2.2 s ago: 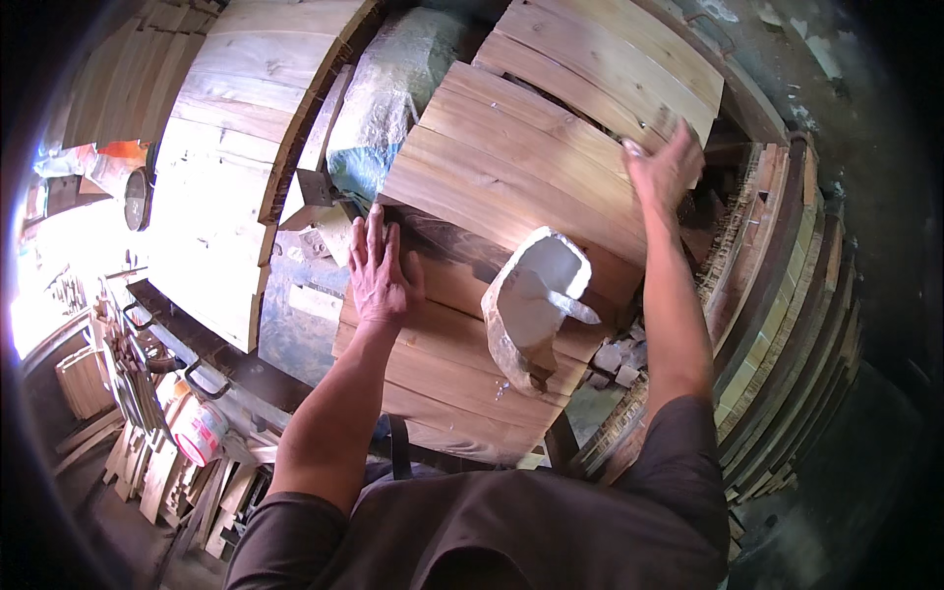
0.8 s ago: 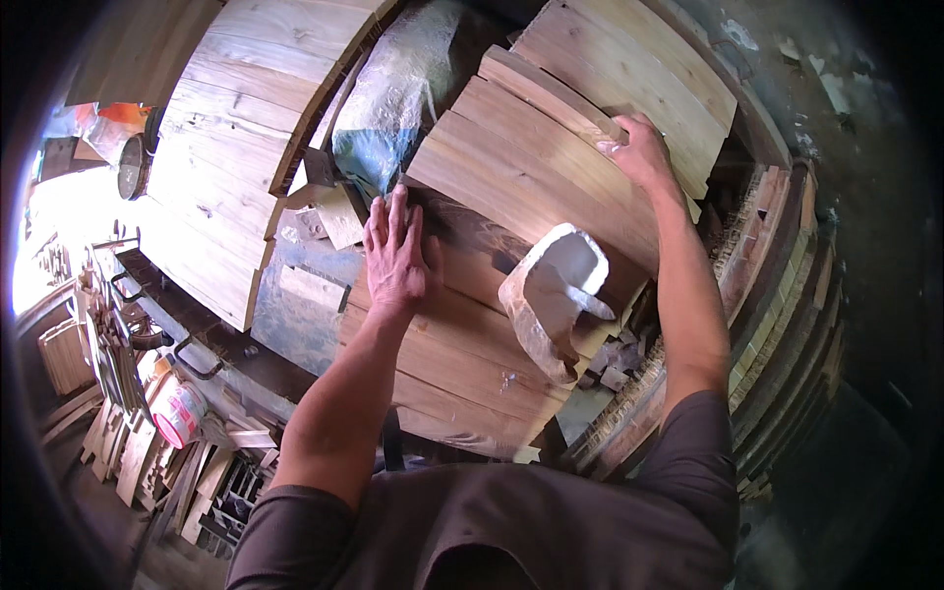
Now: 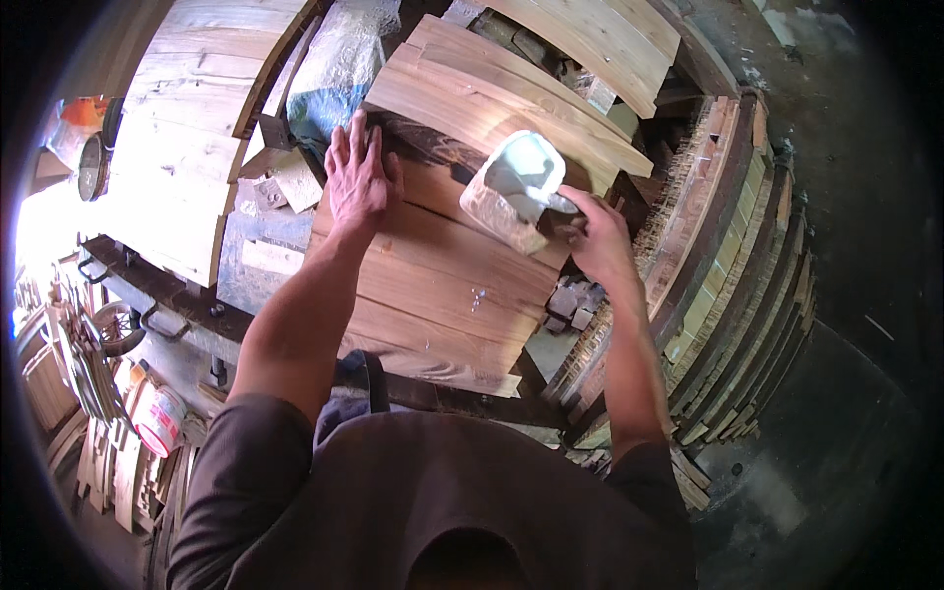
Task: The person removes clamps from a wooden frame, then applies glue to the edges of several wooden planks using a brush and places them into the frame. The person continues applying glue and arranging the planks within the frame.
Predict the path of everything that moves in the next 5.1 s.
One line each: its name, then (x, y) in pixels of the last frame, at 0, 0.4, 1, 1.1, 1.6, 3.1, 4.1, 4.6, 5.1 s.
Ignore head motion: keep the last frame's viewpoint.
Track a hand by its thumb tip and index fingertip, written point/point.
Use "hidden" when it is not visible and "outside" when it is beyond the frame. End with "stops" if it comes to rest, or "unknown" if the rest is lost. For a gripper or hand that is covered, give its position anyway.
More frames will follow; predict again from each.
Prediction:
glue brush: (549, 199) (563, 183) (570, 217) (581, 221) (560, 99) (665, 175) (447, 35) (599, 113) (656, 168)
left hand: (391, 157)/(374, 125) (381, 184)/(359, 152) (379, 186)/(359, 150) (379, 186)/(359, 151) (383, 186)/(362, 155) (374, 186)/(355, 152) stops
right hand: (572, 225)/(563, 188) (594, 189)/(588, 184) (613, 240)/(604, 243) (626, 245)/(616, 248) (608, 107)/(596, 117) (694, 196)/(699, 195) (481, 19)/(492, 29) (629, 121)/(635, 122) (675, 178)/(680, 176)

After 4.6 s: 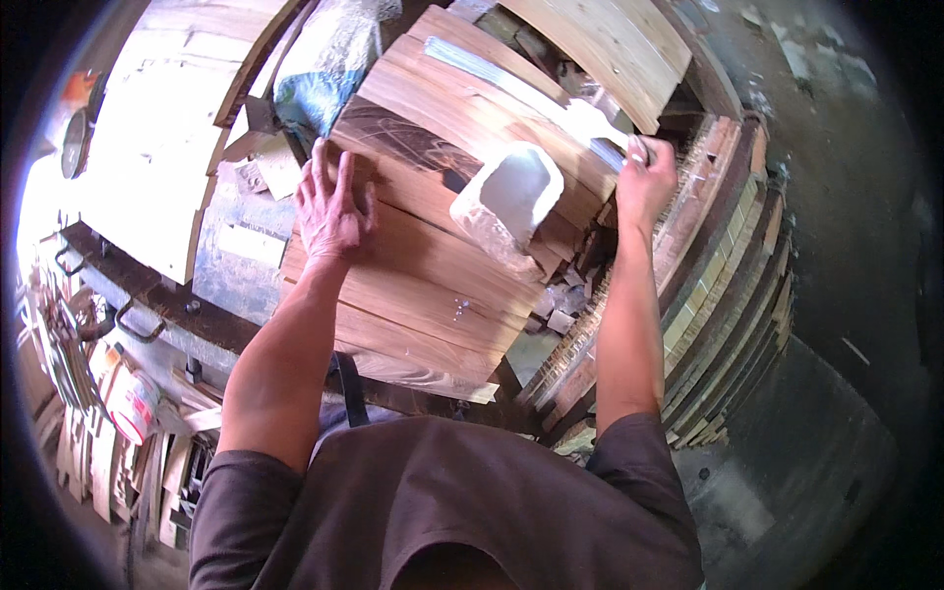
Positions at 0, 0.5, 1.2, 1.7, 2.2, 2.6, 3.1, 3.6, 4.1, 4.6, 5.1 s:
glue brush: (605, 130) (655, 192) (554, 104) (650, 227) (542, 224) stops
light wooden plank: (534, 100) (534, 100) (534, 100) (534, 100) (534, 100) (539, 114) (557, 74) (554, 71) (553, 55) (555, 58) (578, 67)
left hand: (366, 187)/(348, 150) (363, 187)/(346, 147) (360, 187)/(343, 150) (361, 174)/(325, 141) (357, 175)/(321, 145) (358, 175)/(323, 144) (356, 178)/(322, 148) (358, 178)/(324, 148) stops
right hand: (634, 142)/(640, 143) (672, 202)/(677, 201) (581, 111)/(583, 114) (670, 249)/(666, 251) (607, 222)/(625, 204) (617, 191)/(627, 174) (652, 148)/(643, 145) (641, 140)/(632, 145) (594, 101)/(624, 75) (590, 100)/(604, 95) (547, 93)/(555, 79)

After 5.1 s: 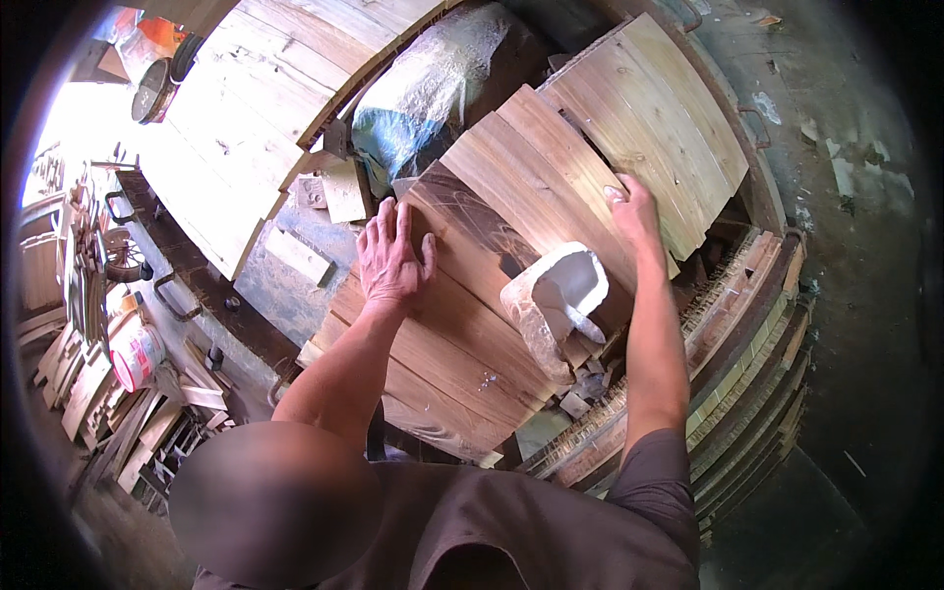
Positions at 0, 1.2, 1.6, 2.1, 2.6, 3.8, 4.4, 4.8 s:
white plastic glue container: (553, 307) (556, 299) (535, 310) (507, 325) (449, 317) stops
glue brush: (581, 323) (570, 325) (540, 351) (539, 353) hidden hidden hidden hidden
light wooden plank: (590, 167) (596, 245) (596, 245) (596, 245) (582, 242) (537, 262) (540, 265) (536, 256)
left hand: (427, 238)/(402, 201) (426, 228)/(400, 191) (444, 260)/(425, 203) (480, 352)/(506, 271) (369, 260)/(345, 230) (370, 266)/(354, 242) stops
right hand: (609, 191)/(618, 178) (588, 356)/(590, 331) (544, 349)/(544, 337) (559, 340)/(551, 335) (599, 279)/(617, 251) (635, 343)/(652, 329) (632, 348)/(645, 357) (622, 349)/(636, 347)

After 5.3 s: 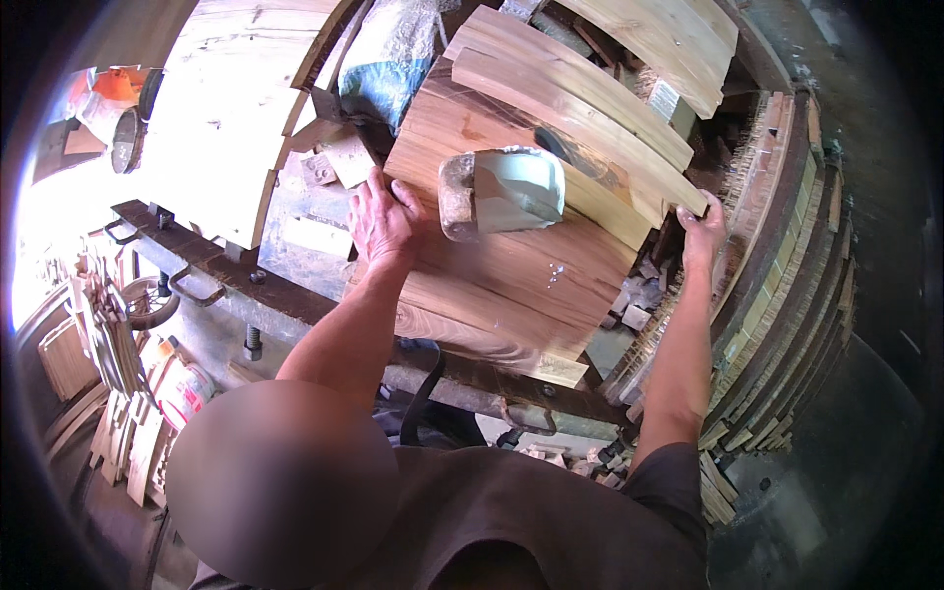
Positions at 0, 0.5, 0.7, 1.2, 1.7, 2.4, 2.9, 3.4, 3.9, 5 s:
glue brush: hidden hidden hidden hidden hidden (546, 211) (552, 206) (558, 202) (585, 224) (548, 79)
light wooden plank: (587, 121) (593, 114) (596, 107) (606, 87) (576, 112) (583, 126) stops
right hand: (680, 209)/(697, 190) (695, 201)/(696, 196) (700, 189)/(693, 197) (699, 154)/(701, 162) (633, 165)/(638, 134) (555, 227)/(559, 200) (545, 233)/(554, 209) (592, 207)/(591, 211) (633, 237)/(623, 251) (606, 88)/(598, 103)

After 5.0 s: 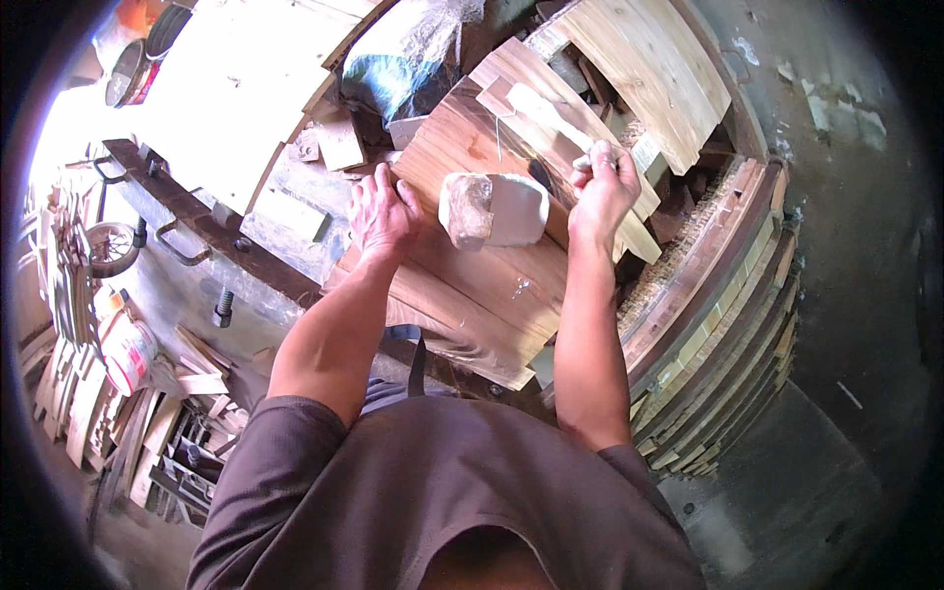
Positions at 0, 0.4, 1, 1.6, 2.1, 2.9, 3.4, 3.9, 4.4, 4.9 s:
glue brush: (558, 122) (607, 187) (670, 273) (564, 139) (560, 143) (655, 239) (536, 92) (676, 280) (540, 238) (530, 249)
light wooden plank: (558, 150) (558, 150) (558, 150) (558, 150) (558, 150) (558, 150) (558, 150) (558, 150) (558, 150) (576, 170)
left hand: (402, 186)/(383, 166) (399, 183)/(383, 167) (398, 181)/(378, 163) (404, 182)/(385, 165) (402, 182)/(386, 167) (398, 181)/(381, 165) (402, 183)/(386, 168) (399, 180)/(382, 162) (393, 177)/(379, 163) (465, 113)/(463, 86)
right hand: (604, 142)/(594, 153) (641, 212)/(638, 210) (682, 299)/(689, 291) (599, 170)/(599, 146) (583, 163)/(586, 149) (667, 262)/(671, 248) (559, 114)/(561, 103) (687, 301)/(693, 292) (555, 253)/(569, 227) (628, 255)/(637, 247)

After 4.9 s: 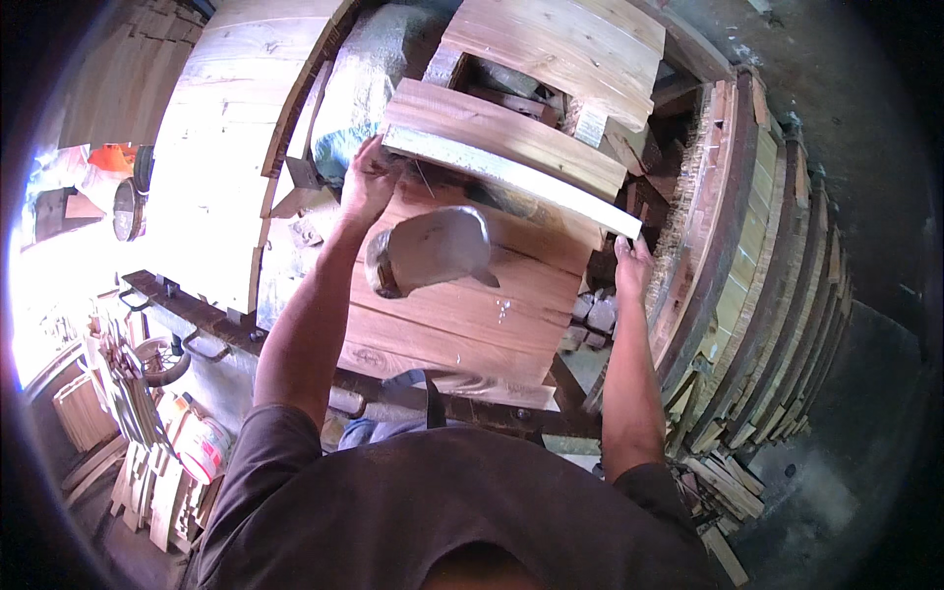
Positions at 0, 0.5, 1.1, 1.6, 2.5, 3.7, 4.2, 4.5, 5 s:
light wooden plank: (516, 176) (549, 100) (539, 97) (542, 99) (542, 107) stops
light wooden plank: (513, 134) (513, 134) (513, 134) (513, 134) (503, 196) (495, 170) (508, 163) (507, 169) (500, 189)
left hand: (397, 165)/(387, 142) (433, 73)/(422, 59) (439, 76)/(424, 55) (419, 63)/(423, 60) (378, 170)/(383, 140) (343, 139)/(329, 125) (357, 124)/(360, 120) (364, 133)/(363, 121) (349, 198)/(340, 171)
right hand: (621, 239)/(631, 227) (641, 163)/(642, 166) (621, 169)/(646, 165) (628, 174)/(642, 180) (608, 251)/(623, 226) (646, 226)/(649, 215) (665, 202)/(656, 218) (653, 219)/(646, 220) (585, 262)/(598, 239)

